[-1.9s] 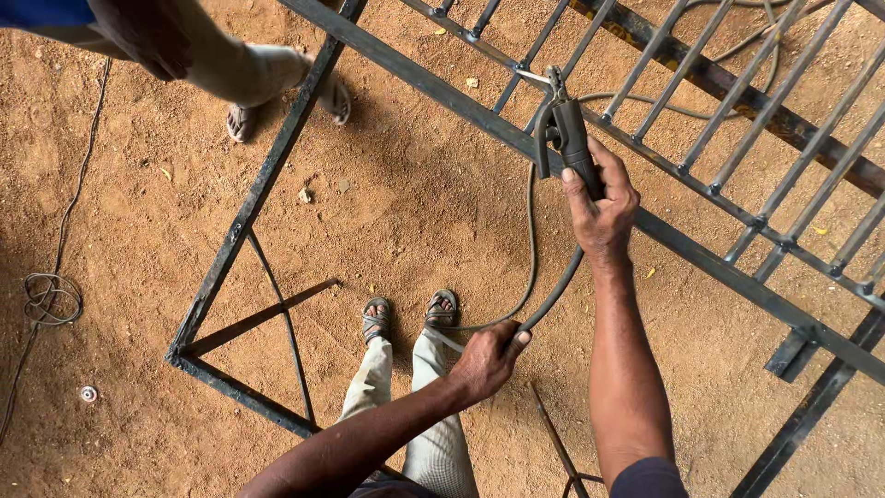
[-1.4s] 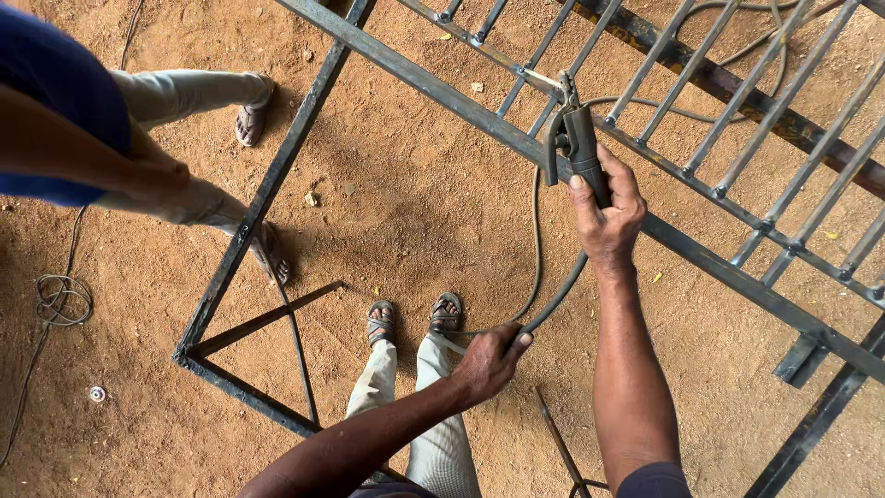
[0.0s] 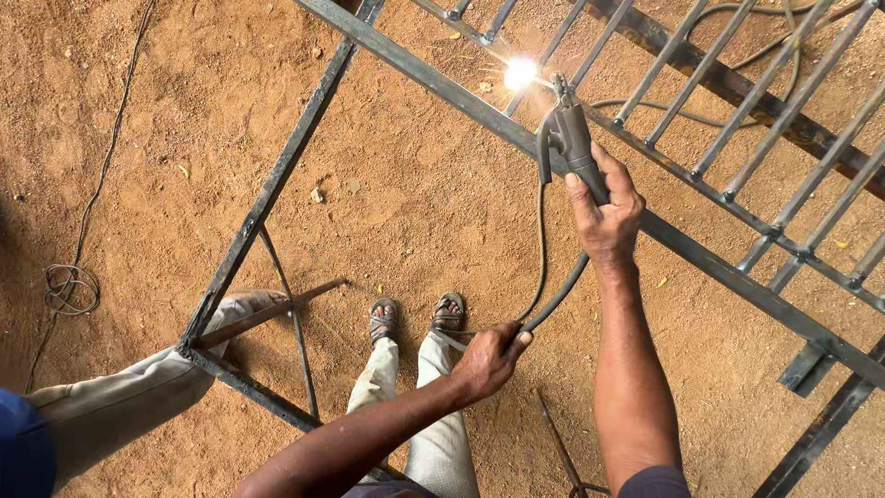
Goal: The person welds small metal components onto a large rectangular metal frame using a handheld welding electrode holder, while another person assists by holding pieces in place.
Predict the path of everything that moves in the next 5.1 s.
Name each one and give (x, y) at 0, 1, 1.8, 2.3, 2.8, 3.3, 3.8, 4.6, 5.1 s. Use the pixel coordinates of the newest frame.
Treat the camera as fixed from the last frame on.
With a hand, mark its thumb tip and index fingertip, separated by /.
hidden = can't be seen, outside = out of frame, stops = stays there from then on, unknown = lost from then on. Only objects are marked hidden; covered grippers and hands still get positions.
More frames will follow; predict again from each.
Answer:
black welding electrode holder: (575, 145) (581, 147) (597, 149) (615, 159) (611, 162) (614, 162) (612, 163) (611, 162) (656, 265)
left hand: (529, 334)/(524, 345) (531, 336)/(526, 343) (530, 335)/(520, 349) (540, 339)/(528, 349) (541, 341)/(532, 350) (543, 342)/(533, 351) (544, 340)/(534, 351) (539, 343)/(532, 352) (477, 325)/(477, 317)
right hand: (572, 176)/(592, 145) (576, 178)/(597, 146) (592, 177)/(611, 147) (607, 191)/(631, 162) (604, 196)/(626, 167) (605, 195)/(628, 166) (605, 196)/(632, 165) (605, 196)/(626, 166) (634, 289)/(658, 265)

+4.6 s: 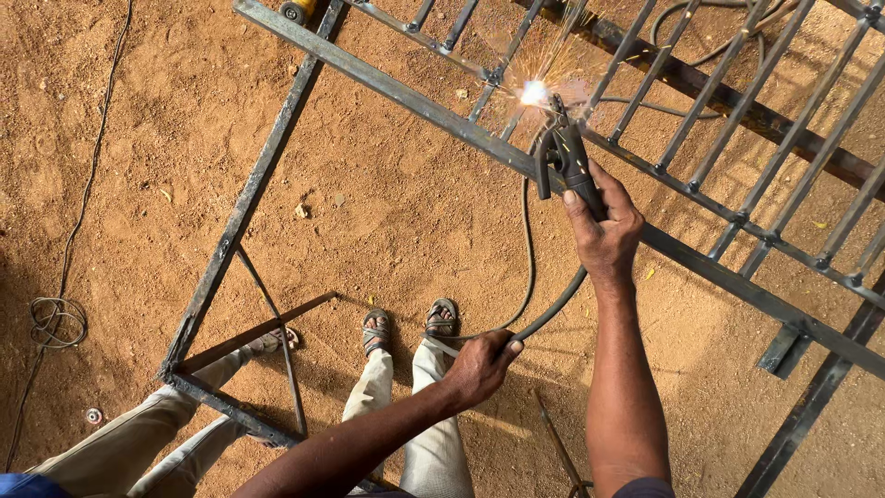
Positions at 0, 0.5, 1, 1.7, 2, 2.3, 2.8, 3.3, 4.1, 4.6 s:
black welding electrode holder: (573, 160) (621, 259) (576, 406) (520, 481) (543, 436) (508, 407) (528, 448) (504, 468) (456, 282) (421, 216)
short metal channel piece: hidden hidden hidden outside outside outside outside (136, 326) (374, 149) (390, 130)
left hand: (519, 343)/(515, 353) (458, 330)/(459, 322) (226, 320)/(235, 309) (47, 405)/(66, 384) (20, 467)/(35, 438) outside outside (52, 368)/(99, 323) (350, 163)/(359, 148) (373, 141)/(379, 132)
right hand: (569, 194)/(587, 164) (602, 284)/(624, 259) (543, 404)/(557, 407) (491, 467)/(497, 461) (527, 419)/(508, 429) (492, 416)/(495, 412) (499, 456)/(510, 450) (468, 468)/(480, 461) (428, 305)/(455, 294) (405, 244)/(423, 227)

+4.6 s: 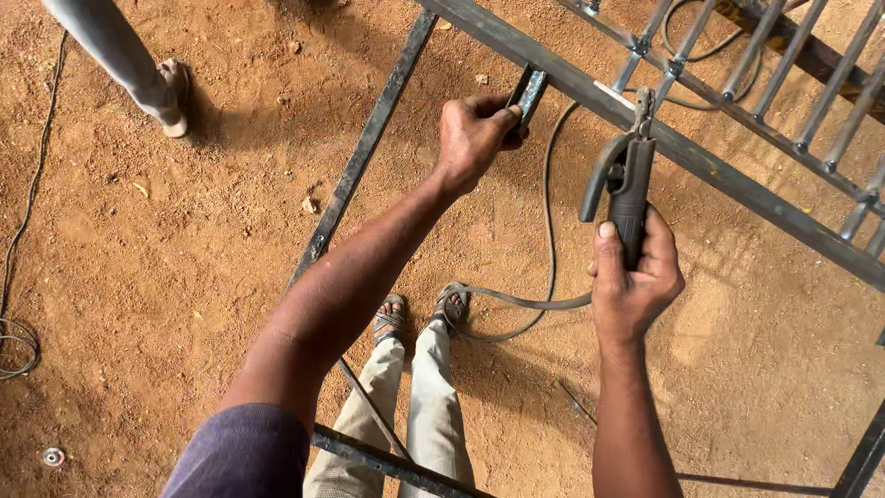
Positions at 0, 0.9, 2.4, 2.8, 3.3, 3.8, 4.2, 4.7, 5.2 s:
black welding electrode holder: (632, 191) (598, 163) (592, 147) (572, 142) (577, 135) stops
right hand: (609, 225)/(628, 205) (582, 200)/(609, 172) (576, 184)/(602, 158) (558, 178)/(587, 149) (563, 172)/(590, 144) (560, 171)/(587, 142) stops

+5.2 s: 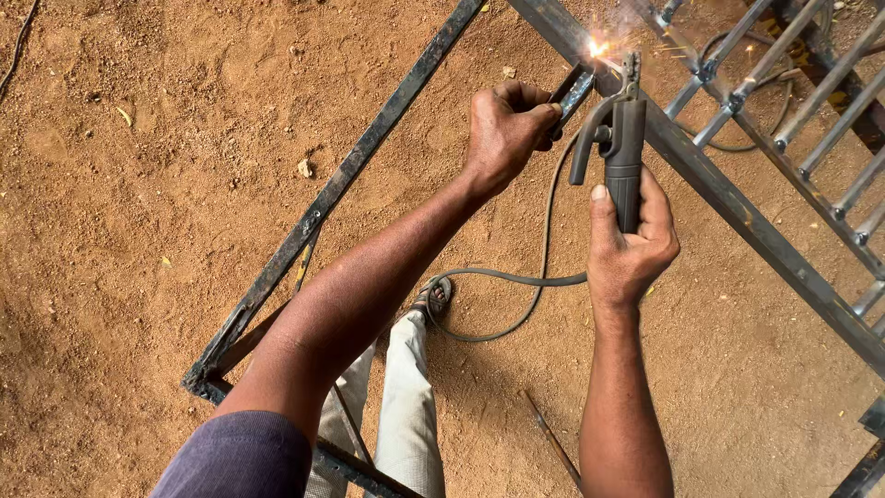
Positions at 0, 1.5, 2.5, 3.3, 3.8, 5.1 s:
black welding electrode holder: (624, 152) (603, 155) (651, 182) (648, 219) (652, 252) (617, 219)
left hand: (552, 107)/(550, 106) (549, 105)/(550, 110) (550, 105)/(549, 102) (550, 102)/(549, 100) (567, 93)/(558, 120) (514, 149)/(510, 138)
right hand: (602, 191)/(634, 164) (584, 195)/(619, 166) (617, 217)/(652, 195) (619, 250)/(646, 233) (624, 277)/(653, 260) (586, 251)/(621, 225)

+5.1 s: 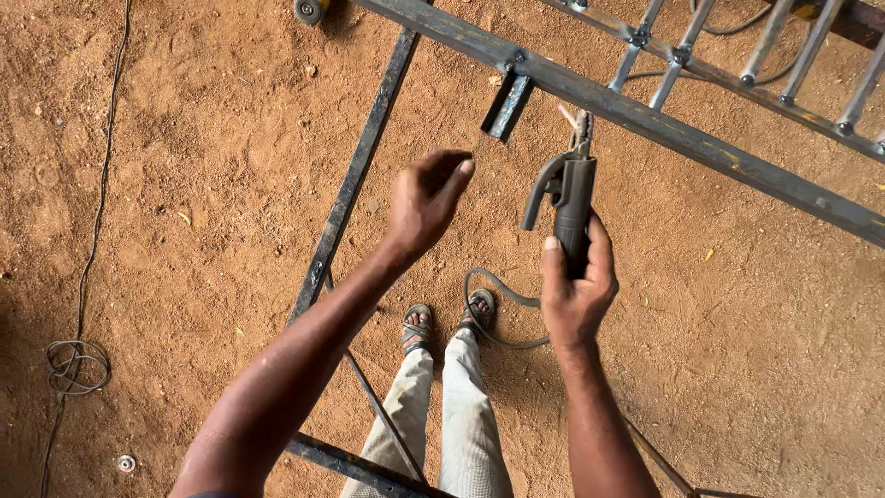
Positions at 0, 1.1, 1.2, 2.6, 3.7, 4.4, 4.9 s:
black welding electrode holder: (574, 205) (564, 173) (562, 174) (549, 165) stops
left hand: (467, 167)/(466, 156) (377, 88)/(355, 33) (372, 56)/outside (504, 193)/(507, 183) (514, 194)/(518, 190) stops
right hand: (553, 242)/(579, 209) (554, 213)/(582, 185) (552, 212)/(579, 185) (538, 201)/(570, 175) (546, 199)/(574, 170) stops

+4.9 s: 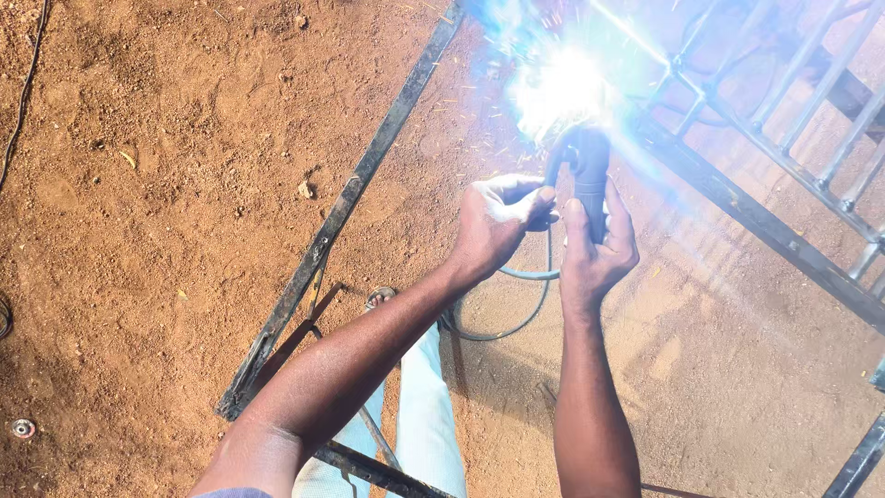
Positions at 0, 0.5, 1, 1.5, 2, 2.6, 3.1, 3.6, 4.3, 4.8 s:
black welding electrode holder: (589, 172) (584, 161) (578, 156) (577, 154) (583, 151) (585, 149) (587, 147) (568, 158) (555, 150) (545, 134)
left hand: (549, 193)/(548, 189) (542, 186)/(541, 185) (537, 181)/(542, 180) (537, 181)/(546, 191) (543, 179)/(550, 187) (547, 178)/(555, 184) (547, 179)/(553, 185) (527, 190)/(533, 194) (534, 155)/(524, 139) (514, 124)/(502, 113)
right hand: (575, 207)/(606, 180) (573, 195)/(601, 169) (567, 192)/(598, 165) (571, 191)/(602, 160) (581, 187)/(610, 152) (586, 188)/(614, 151) (586, 190)/(616, 150) (563, 195)/(596, 164) (516, 197)/(541, 174) (504, 167)/(537, 154)

